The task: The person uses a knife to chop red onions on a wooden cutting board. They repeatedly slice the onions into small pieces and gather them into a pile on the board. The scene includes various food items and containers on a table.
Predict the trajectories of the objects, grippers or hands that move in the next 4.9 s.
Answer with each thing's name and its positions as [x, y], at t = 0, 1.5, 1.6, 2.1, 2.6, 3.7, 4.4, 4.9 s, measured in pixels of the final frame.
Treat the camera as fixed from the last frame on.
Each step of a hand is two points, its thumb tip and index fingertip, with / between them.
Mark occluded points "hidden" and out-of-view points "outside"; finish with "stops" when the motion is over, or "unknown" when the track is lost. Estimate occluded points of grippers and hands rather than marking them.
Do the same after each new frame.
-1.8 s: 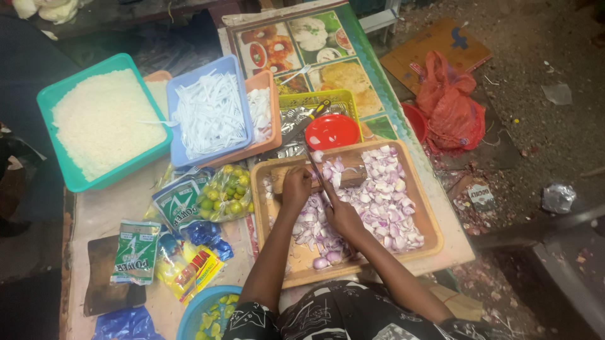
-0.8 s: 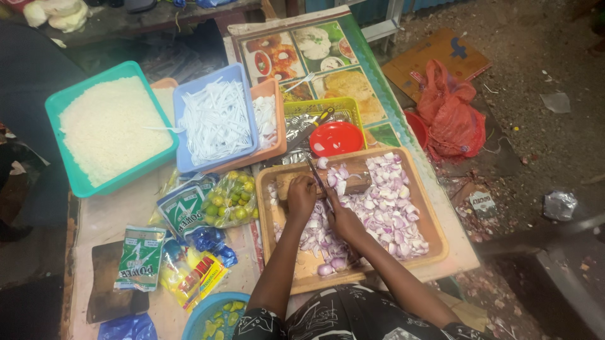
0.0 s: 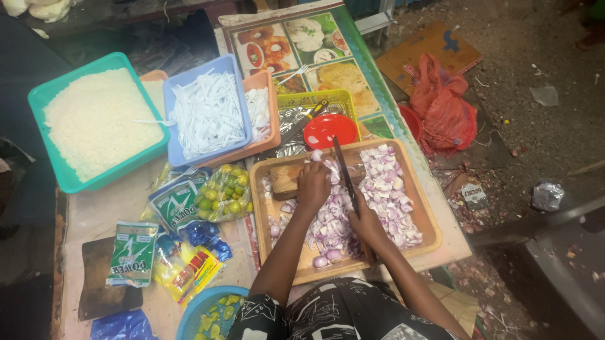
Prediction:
large knife with wooden handle: [352, 194] [355, 200] [369, 194] [343, 193] [335, 195] [340, 201] [344, 188] [338, 185]
peeled red onion chunk: hidden hidden [303, 202] [314, 169] [310, 168] [321, 175] [324, 165] [324, 164]
left hand: [328, 178]/[328, 171] [324, 235]/[307, 221] [315, 212]/[300, 202] [315, 176]/[312, 166] [313, 174]/[307, 170] [316, 178]/[326, 170] [325, 173]/[326, 163] [327, 174]/[324, 169]
right hand: [349, 212]/[357, 185] [356, 217]/[355, 205] [366, 211]/[368, 205] [351, 220]/[353, 203] [343, 222]/[346, 208] [341, 218]/[344, 198] [347, 213]/[348, 186] [342, 209]/[342, 182]

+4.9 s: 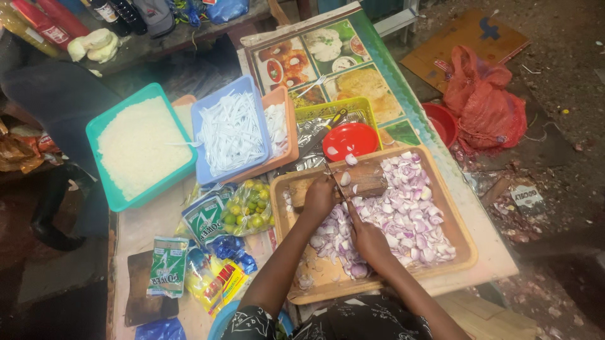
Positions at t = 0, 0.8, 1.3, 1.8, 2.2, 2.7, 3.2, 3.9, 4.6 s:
right hand: [351, 227]/[350, 200] [345, 220]/[344, 194] [343, 222]/[343, 195] [341, 220]/[342, 194] [341, 219]/[341, 195] [339, 215]/[339, 189] [339, 217]/[336, 190] [339, 218]/[337, 190] [341, 213]/[340, 186]

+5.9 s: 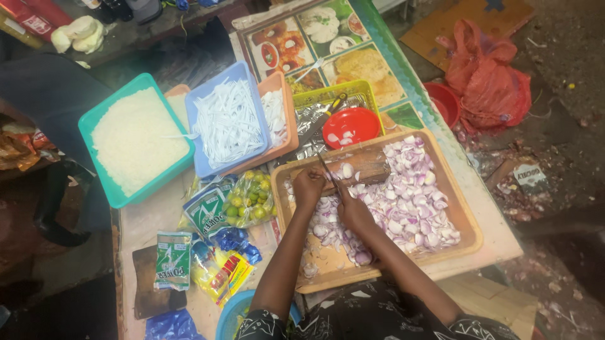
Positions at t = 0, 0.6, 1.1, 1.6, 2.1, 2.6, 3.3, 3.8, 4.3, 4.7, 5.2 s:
large knife with wooden handle: [338, 190] [337, 196] [338, 193] [345, 194] [381, 192] [390, 196] [381, 186] [382, 209] [397, 197] [389, 196] [375, 201]
peeled red onion chunk: [320, 177] [315, 175] [309, 178] [308, 169] [338, 163] [317, 176] [328, 179] [328, 179] [332, 175] [332, 171] [341, 175]
left hand: [322, 176]/[320, 174] [318, 175]/[315, 171] [312, 176]/[310, 173] [311, 168]/[307, 162] [340, 171]/[341, 159] [324, 178]/[320, 173] [328, 184]/[329, 179] [328, 183]/[330, 177] [332, 182]/[333, 176] [332, 178]/[333, 174] [339, 179]/[342, 174]
right hand: [342, 203]/[339, 178] [340, 207]/[343, 194] [339, 201]/[342, 186] [347, 208]/[347, 199] [379, 211]/[385, 197] [386, 216]/[392, 202] [381, 208]/[382, 190] [386, 212]/[380, 213] [399, 229]/[398, 197] [383, 224]/[387, 198] [379, 211]/[375, 210]

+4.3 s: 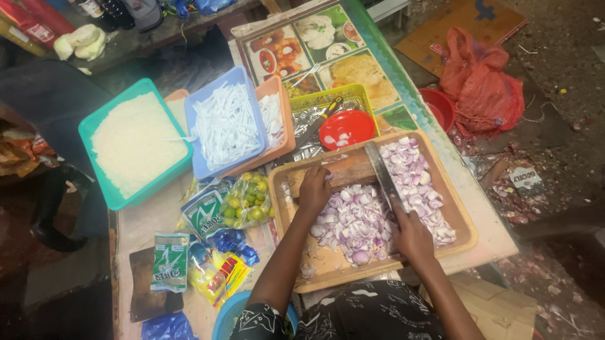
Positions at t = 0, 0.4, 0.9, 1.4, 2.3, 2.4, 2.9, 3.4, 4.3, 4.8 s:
large knife with wooden handle: [392, 196] [384, 196] [370, 201] [356, 197] [347, 193] stops
right hand: [394, 228]/[393, 197] [379, 223]/[383, 198] [374, 210]/[371, 210] [359, 220]/[363, 193] [353, 216]/[350, 188] stops

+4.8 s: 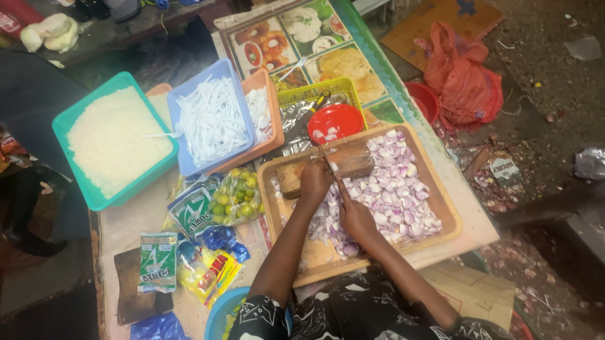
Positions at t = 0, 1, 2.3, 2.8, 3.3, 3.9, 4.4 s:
right hand: [342, 209]/[341, 180] [342, 202]/[340, 175] [344, 203]/[344, 174] [342, 204]/[341, 175] [343, 203]/[341, 174] [343, 199]/[340, 170] [347, 200]/[350, 171]

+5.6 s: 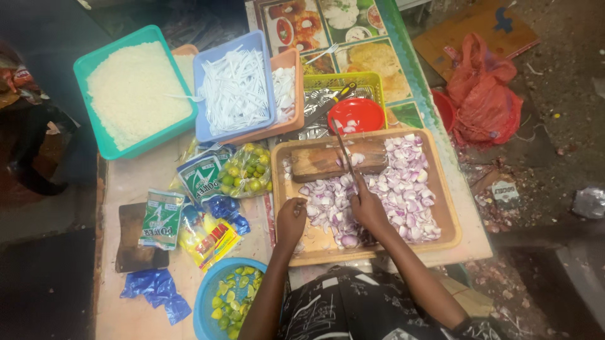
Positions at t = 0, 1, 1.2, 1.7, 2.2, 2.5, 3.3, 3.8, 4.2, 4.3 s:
large knife with wooden handle: [353, 174] [351, 189] [386, 179] [374, 195] [373, 183] [361, 184] [361, 184] [350, 173] stops
peeled red onion half: [350, 241] [350, 241] [350, 241] [343, 228] [326, 156] [331, 156] [340, 159] [334, 155] stops
left hand: [303, 208]/[304, 202] [310, 211]/[311, 201] [346, 231]/[339, 224] [348, 236]/[342, 221] [331, 162]/[327, 151] [335, 162]/[333, 150] [343, 155]/[345, 152] stops
right hand: [354, 199]/[357, 173] [354, 207]/[354, 195] [380, 196]/[385, 186] [369, 206]/[367, 201] [372, 204]/[374, 193] [364, 209]/[367, 199] [363, 202]/[368, 195] [358, 198]/[360, 185] stops

